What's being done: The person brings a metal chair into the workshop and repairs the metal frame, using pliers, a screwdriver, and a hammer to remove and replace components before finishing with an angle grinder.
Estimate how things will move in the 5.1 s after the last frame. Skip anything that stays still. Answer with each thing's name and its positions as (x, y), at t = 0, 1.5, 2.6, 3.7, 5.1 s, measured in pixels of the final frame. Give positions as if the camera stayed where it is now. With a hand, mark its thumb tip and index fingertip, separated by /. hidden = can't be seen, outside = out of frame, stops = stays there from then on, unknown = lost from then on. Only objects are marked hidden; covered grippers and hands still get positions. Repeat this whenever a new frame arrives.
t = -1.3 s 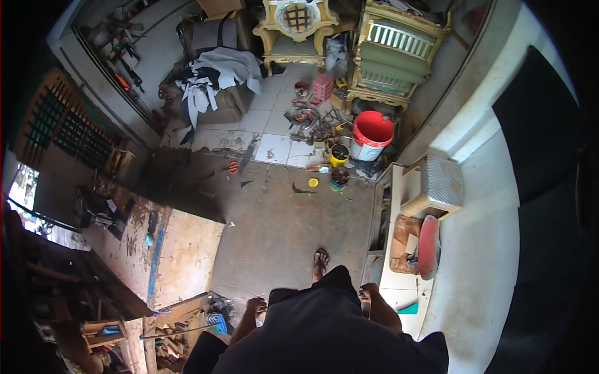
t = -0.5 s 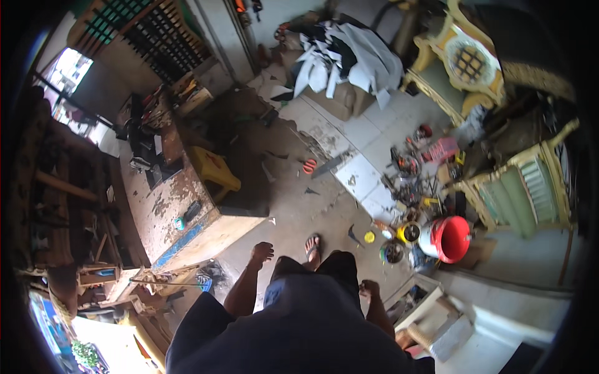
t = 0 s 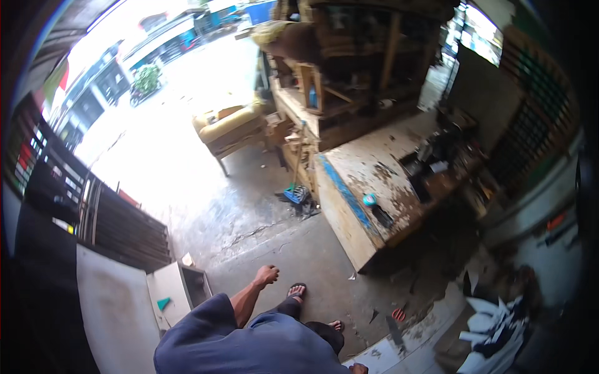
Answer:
left hand: (276, 272)/(278, 274) (174, 236)/(177, 237) (147, 144)/(148, 145) (168, 101)/(169, 102) (179, 78)/(180, 81)
right hand: (343, 365)/(347, 363) (191, 178)/(193, 180) (184, 130)/(184, 132) (178, 77)/(179, 78) (198, 72)/(198, 72)

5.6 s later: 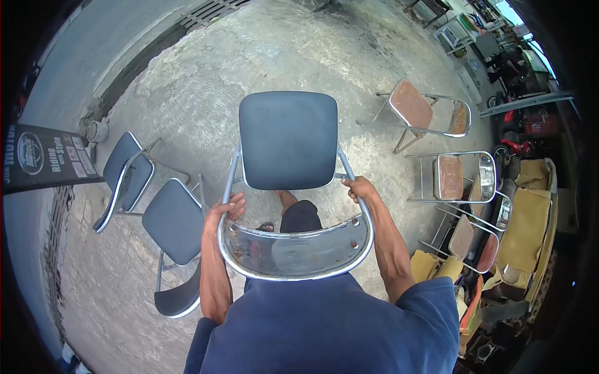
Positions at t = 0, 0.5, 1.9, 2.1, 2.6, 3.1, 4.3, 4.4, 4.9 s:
metal folding chair with dark padded seat: (291, 168) (350, 287) outside outside (432, 372) (446, 361) (458, 339) stops
left hand: (232, 207)/(233, 195) (326, 265)/(330, 256) outside outside/(419, 372) (442, 362)/(441, 360) (451, 352)/(450, 351) (459, 345)/(458, 345) (459, 349)/(458, 348) (458, 358)/(453, 360)
right hand: (342, 181)/(348, 190) (344, 318)/(337, 322) outside outside outside (439, 371)/(437, 372) (437, 370)/(436, 370) (437, 372)/(436, 372) (457, 357)/(456, 357)

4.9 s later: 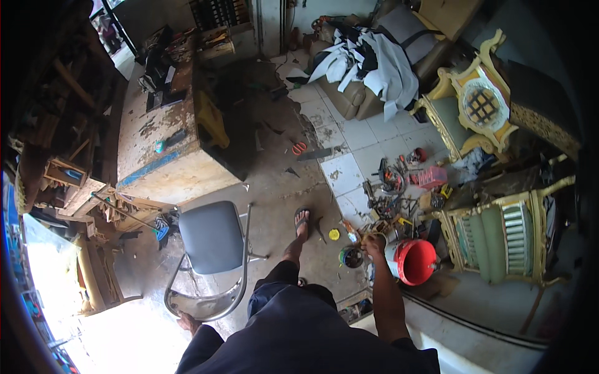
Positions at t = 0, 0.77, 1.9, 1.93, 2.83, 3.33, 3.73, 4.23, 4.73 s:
metal folding chair with dark padded seat: (212, 252) (240, 255) (282, 208) (286, 208) (272, 209) (264, 192) (281, 198) (284, 208) (284, 208)
left hand: (176, 310)/(180, 317) (242, 320)/(250, 327) (339, 209)/(340, 213) (344, 205)/(345, 210) (315, 171)/(312, 173) (294, 121)/(289, 136) (311, 147)/(301, 157) (332, 171)/(329, 176) (338, 188)/(335, 195)
right hand: (364, 237)/(363, 238) (350, 157)/(349, 159) (286, 146)/(290, 150) (287, 146)/(292, 150) (262, 150)/(248, 153) (226, 117)/(215, 124) (246, 108)/(237, 111) (324, 161)/(320, 164) (364, 158)/(363, 159)

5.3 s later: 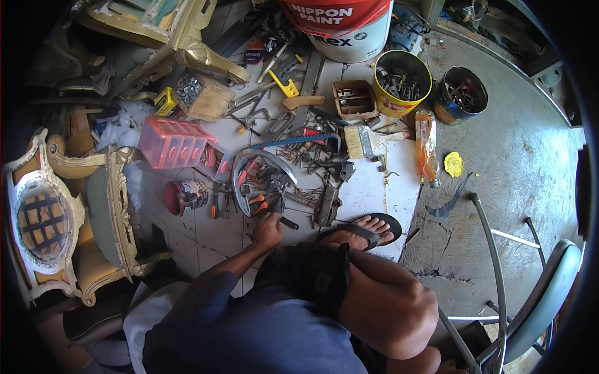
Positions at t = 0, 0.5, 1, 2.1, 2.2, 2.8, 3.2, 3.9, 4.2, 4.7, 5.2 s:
metal folding chair with dark padded seat: (533, 304) (533, 304) (533, 304) (533, 304) (533, 304) (531, 302) (534, 289) (551, 277) stops
red and white paint bucket: (339, 25) (339, 25) (339, 25) (339, 25) (339, 25) (339, 25) (339, 25) (339, 25) outside outside (337, 9)
left hand: (279, 224)/(280, 217) (236, 211)/(234, 210) (233, 212)/(225, 207) (385, 152)/(385, 143) (437, 148)/(438, 136) (569, 198)/(565, 214) (565, 201)/(562, 208) (413, 181)/(412, 165) outside (336, 30)/(326, 34) (348, 90)/(345, 81)
right hand: (360, 291)/(356, 285) (383, 282)/(375, 278) (277, 281)/(272, 280) (406, 301)/(411, 305) (395, 296)/(400, 298) (452, 313)/(469, 321) (459, 312)/(466, 313) (452, 283)/(460, 281) (421, 285)/(429, 277) (408, 280)/(420, 274) (414, 263)/(422, 254)

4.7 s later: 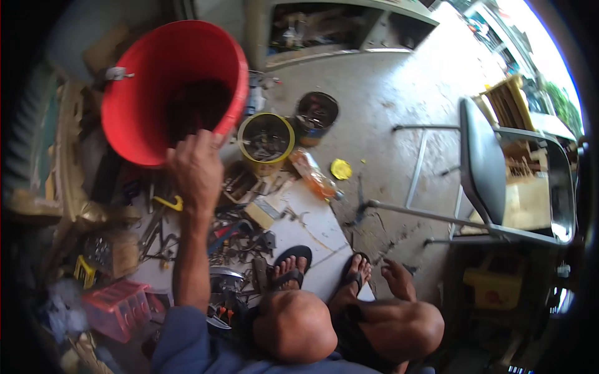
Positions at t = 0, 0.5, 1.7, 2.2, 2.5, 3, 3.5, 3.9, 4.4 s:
red and white paint bucket: (178, 93) (207, 109) (193, 75) (195, 86) stops
metal clamp bracket: (116, 74) (116, 74) (116, 74) (119, 113) (166, 51) hidden hidden hidden hidden
black and white striped plastic bag: (147, 147) (147, 147) (147, 147) (147, 147) (147, 147) (146, 141) (202, 222) (262, 245) (341, 254)
left hand: (215, 135)/(208, 143) (248, 183)/(242, 177) (221, 96)/(209, 81) (144, 127)/(117, 113) (143, 59)/(122, 59) (166, 165)/(162, 157) (219, 238)/(217, 241) (262, 269)/(257, 258) (335, 253)/(324, 231)
right hand: (383, 272)/(387, 260) (377, 259)/(377, 248) (373, 252)/(372, 241) (374, 250)/(373, 239) (375, 251)/(375, 241) (380, 259)/(381, 248) (372, 255)/(371, 244) (347, 247)/(339, 233) (335, 233)/(321, 234)

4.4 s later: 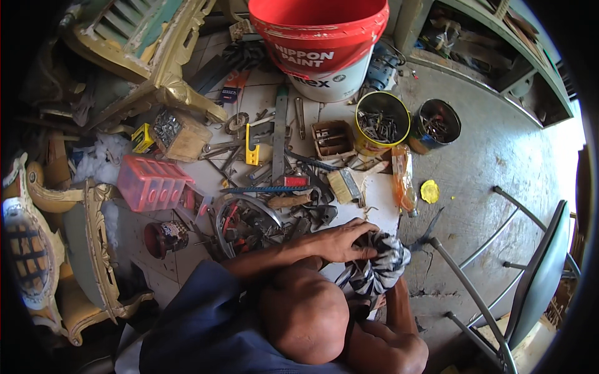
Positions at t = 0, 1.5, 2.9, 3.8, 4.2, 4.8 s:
black and white striped plastic bag: (376, 263) (269, 137) (246, 92) (261, 78) stops
thin screwdriver: hidden (213, 243) (208, 84) (399, 229) (367, 261) hidden
left hand: (373, 256)/(377, 230) (231, 248)/(219, 247) (230, 86)/(226, 84) (376, 351)/(398, 335) (370, 331)/(407, 313) (376, 319)/(408, 299)
right hand: (385, 240)/(372, 232) (398, 235)/(395, 233) (398, 241)/(397, 237) (393, 244)/(396, 239) (378, 263)/(375, 269) (372, 270)/(368, 277)

